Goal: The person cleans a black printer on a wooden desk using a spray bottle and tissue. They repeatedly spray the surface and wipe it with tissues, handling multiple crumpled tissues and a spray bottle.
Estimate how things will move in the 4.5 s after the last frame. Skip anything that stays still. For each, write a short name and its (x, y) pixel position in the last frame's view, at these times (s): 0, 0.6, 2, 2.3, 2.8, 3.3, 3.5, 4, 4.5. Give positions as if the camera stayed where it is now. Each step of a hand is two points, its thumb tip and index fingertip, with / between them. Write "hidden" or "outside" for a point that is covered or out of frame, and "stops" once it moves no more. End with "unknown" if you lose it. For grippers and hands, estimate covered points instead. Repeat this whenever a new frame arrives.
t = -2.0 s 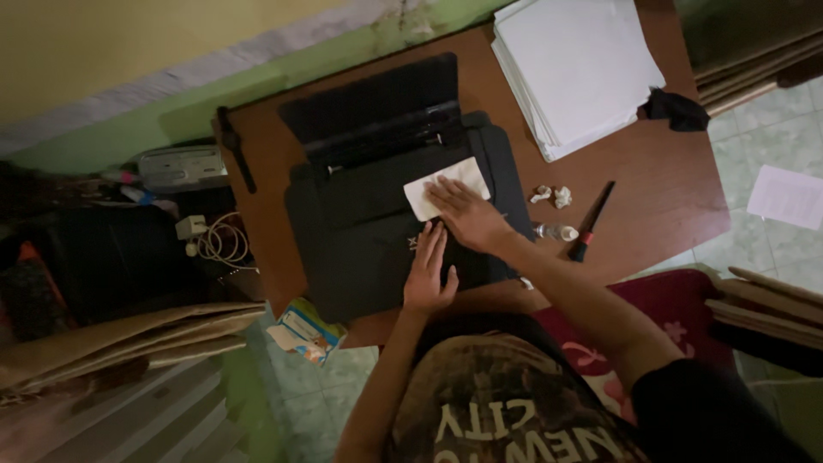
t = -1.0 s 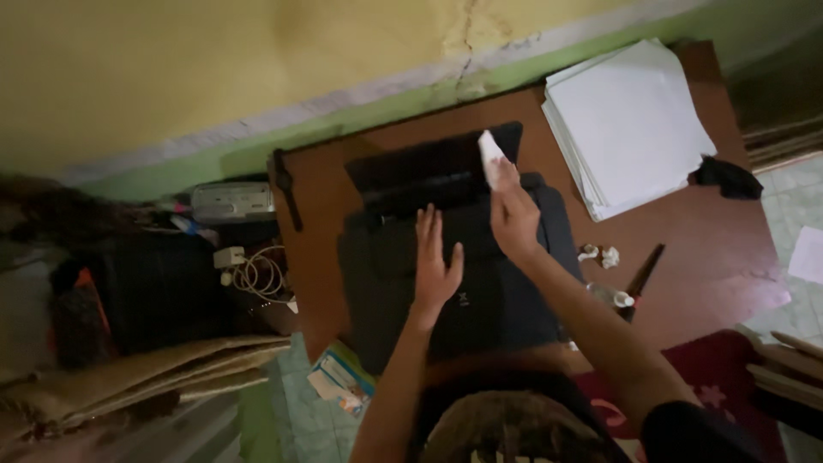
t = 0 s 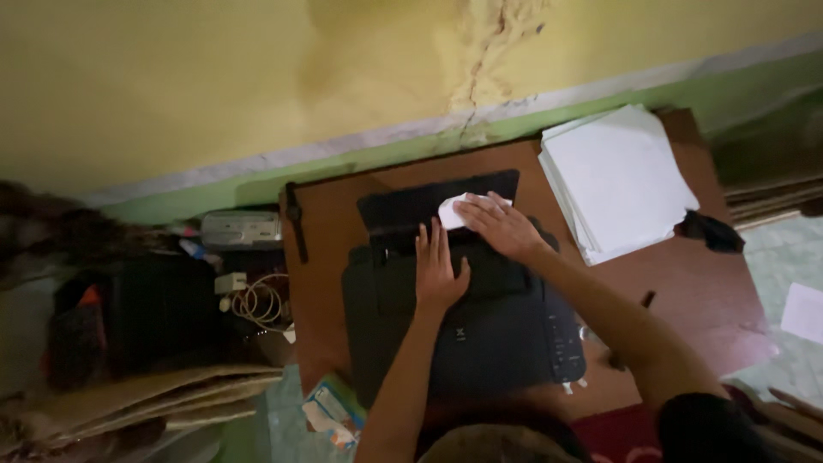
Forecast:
white tissue: (465, 210) (465, 219) (493, 198) (482, 209) (481, 212) (483, 190) (482, 188) (508, 181) (500, 179)
left hand: (464, 258)/(441, 225) (458, 257)/(437, 225) (480, 263)/(464, 225) stops
right hand: (480, 227)/(460, 205) (466, 239)/(455, 216) (496, 207)/(497, 194) (489, 206)/(491, 201) (494, 211)/(494, 204) (485, 196)/(489, 186) (493, 191)/(491, 182) (508, 193)/(511, 177) (499, 188)/(494, 178)

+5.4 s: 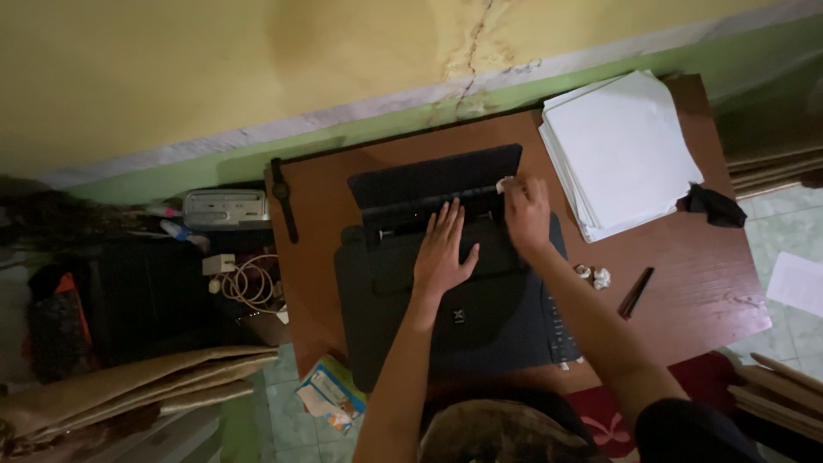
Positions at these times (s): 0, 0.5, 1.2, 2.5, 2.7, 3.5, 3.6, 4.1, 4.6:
white tissue: (504, 185) (489, 198) (482, 198) (463, 199) (465, 177) (467, 189) (477, 174) (477, 180) (465, 189)
right hand: (509, 190)/(504, 182) (488, 203)/(487, 198) (482, 209)/(479, 199) (468, 214)/(464, 201) (466, 188)/(464, 178) (468, 196)/(468, 187) (477, 183)/(477, 175) (475, 188)/(474, 178) (468, 203)/(466, 194)

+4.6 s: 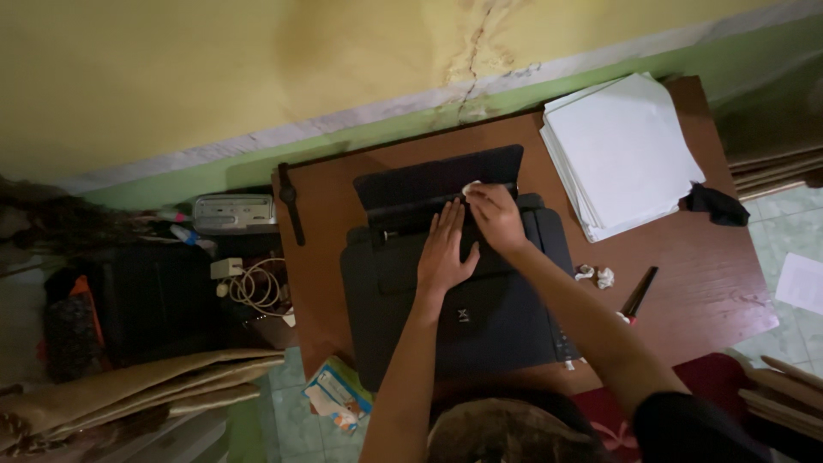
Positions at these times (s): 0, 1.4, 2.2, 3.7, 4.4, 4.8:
white tissue: (469, 189) (522, 213) (457, 224) (550, 197) (534, 201) (582, 213)
left hand: (475, 244)/(459, 206) (473, 243)/(465, 222) (465, 271)/(445, 241) (544, 247)/(524, 211) (541, 252)/(523, 214) (535, 248)/(524, 219)
right hand: (473, 202)/(471, 193) (530, 225)/(530, 220) (463, 240)/(452, 232) (550, 199)/(546, 194) (541, 203)/(533, 201) (592, 210)/(582, 208)

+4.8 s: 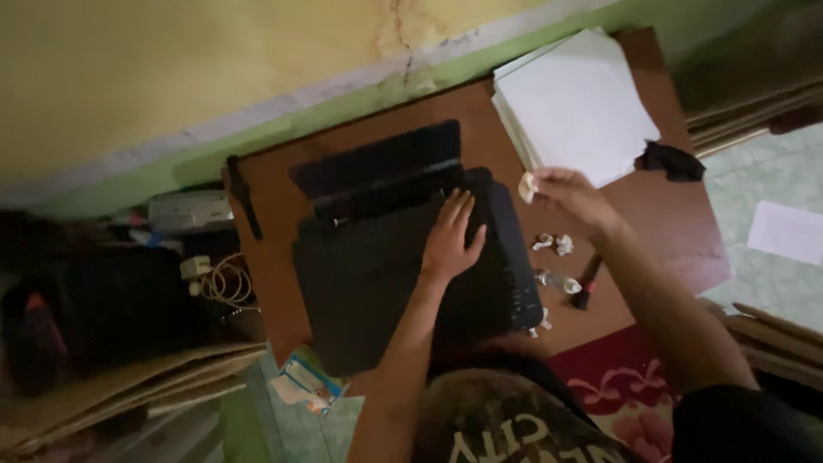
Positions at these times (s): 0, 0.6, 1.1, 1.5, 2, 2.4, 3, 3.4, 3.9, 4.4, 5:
white tissue: (527, 186) (522, 316) (472, 376) (470, 397) (471, 408) (491, 348) (533, 290) (527, 271) (534, 276) (532, 285) (517, 230)
left hand: (483, 225)/(470, 197) (524, 326)/(516, 311) (473, 376)/(466, 370) (469, 401)/(465, 390) (470, 413)/(470, 404) (489, 351)/(487, 351) (546, 311)/(536, 291) (523, 300)/(527, 270) (531, 304)/(536, 276) (556, 317)/(529, 283) (546, 267)/(517, 231)
right hand: (536, 183)/(526, 182) (526, 309)/(518, 305) (520, 353)/(513, 349) (480, 399)/(473, 387) (486, 407)/(479, 396) (554, 344)/(553, 336) (579, 297)/(576, 273) (574, 286)/(577, 276) (572, 295)/(588, 264) (594, 306)/(591, 284) (600, 328)/(606, 297)

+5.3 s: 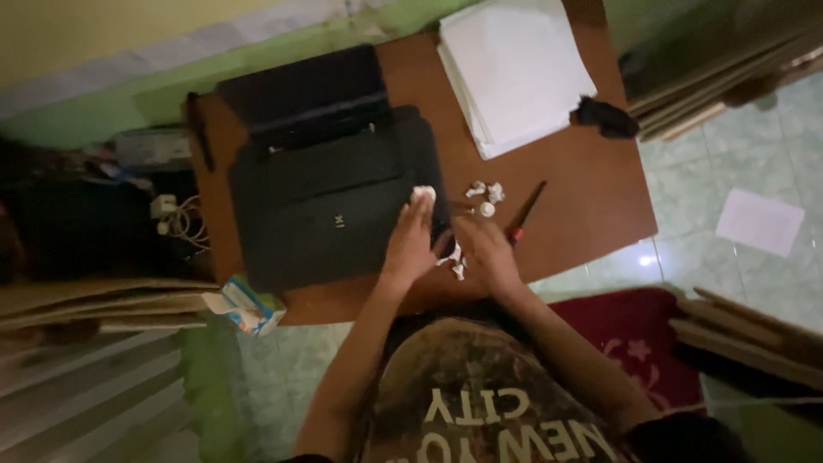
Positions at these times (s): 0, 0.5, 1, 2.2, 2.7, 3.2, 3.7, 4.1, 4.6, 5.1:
white tissue: (423, 194) (414, 209) (493, 175) (479, 185) (482, 187) (460, 172) (445, 158) (447, 196) (448, 194) (418, 131)
left hand: (447, 233)/(425, 195) (426, 265)/(414, 232) (445, 208)/(429, 178) (454, 235)/(430, 215) (482, 243)/(457, 230) (469, 209)/(446, 190) (454, 187)/(433, 165) (452, 196)/(431, 178) stops
right hand: (467, 246)/(462, 221) (433, 224)/(420, 208) (504, 182)/(501, 178) (487, 186)/(479, 180) (490, 186)/(483, 182) (469, 173)/(460, 165) (453, 163)/(445, 157) (456, 201)/(451, 198) (457, 191)/(451, 187) (424, 129)/(420, 125)

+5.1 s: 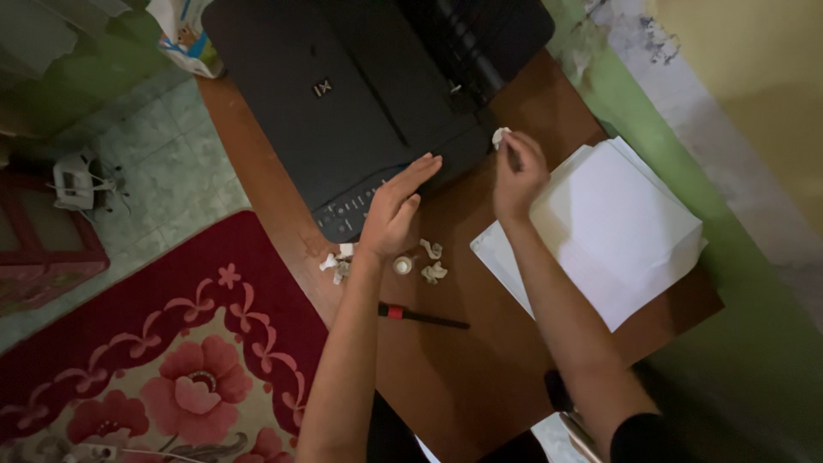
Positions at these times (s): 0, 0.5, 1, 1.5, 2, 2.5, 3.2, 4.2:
white tissue: (500, 136) (489, 160) (490, 165) (503, 139) (498, 140) (502, 136) (503, 144) (430, 201)
left hand: (418, 199)/(436, 164) (421, 196)/(439, 161) (427, 196)/(442, 165) (457, 195)/(462, 161) (490, 166)/(480, 120) (492, 168)/(481, 120) (494, 166)/(480, 120) (391, 213)/(369, 184)
right hand: (504, 144)/(507, 137) (486, 167)/(490, 165) (493, 165)/(493, 161) (508, 145)/(509, 135) (506, 152)/(501, 143) (510, 145)/(502, 136) (512, 154)/(506, 145) (442, 208)/(432, 199)

